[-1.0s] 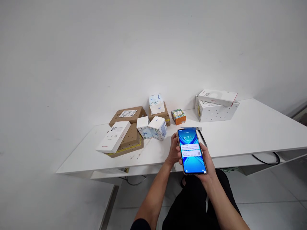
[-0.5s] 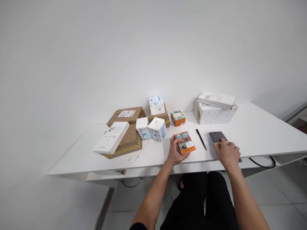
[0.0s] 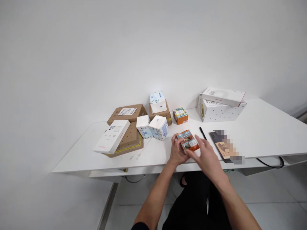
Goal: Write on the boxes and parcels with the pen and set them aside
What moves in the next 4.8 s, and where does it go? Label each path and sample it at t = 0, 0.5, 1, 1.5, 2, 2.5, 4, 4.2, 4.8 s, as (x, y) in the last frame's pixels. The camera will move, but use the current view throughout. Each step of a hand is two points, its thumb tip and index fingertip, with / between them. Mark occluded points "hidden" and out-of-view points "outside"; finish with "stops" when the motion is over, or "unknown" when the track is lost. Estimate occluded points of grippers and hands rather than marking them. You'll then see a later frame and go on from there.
small orange printed box: (188, 141) (231, 126) (250, 127) stops
small orange printed box: (180, 116) (180, 116) (180, 116) (184, 120) (187, 138) (187, 141) (190, 143) (190, 142) (188, 140)
left hand: (192, 153)/(184, 140) (189, 148)/(179, 134) (183, 145)/(181, 136) (181, 142)/(174, 134) (190, 150)/(178, 132) (186, 144)/(180, 133) (181, 143)/(179, 139) unknown
right hand: (192, 147)/(197, 135) (226, 132)/(235, 123) (202, 121)/(206, 114) (187, 121)/(187, 119) (201, 142)/(193, 138) (195, 144)/(192, 139) (202, 143)/(199, 138) (201, 143)/(198, 138) (193, 147)/(199, 135)

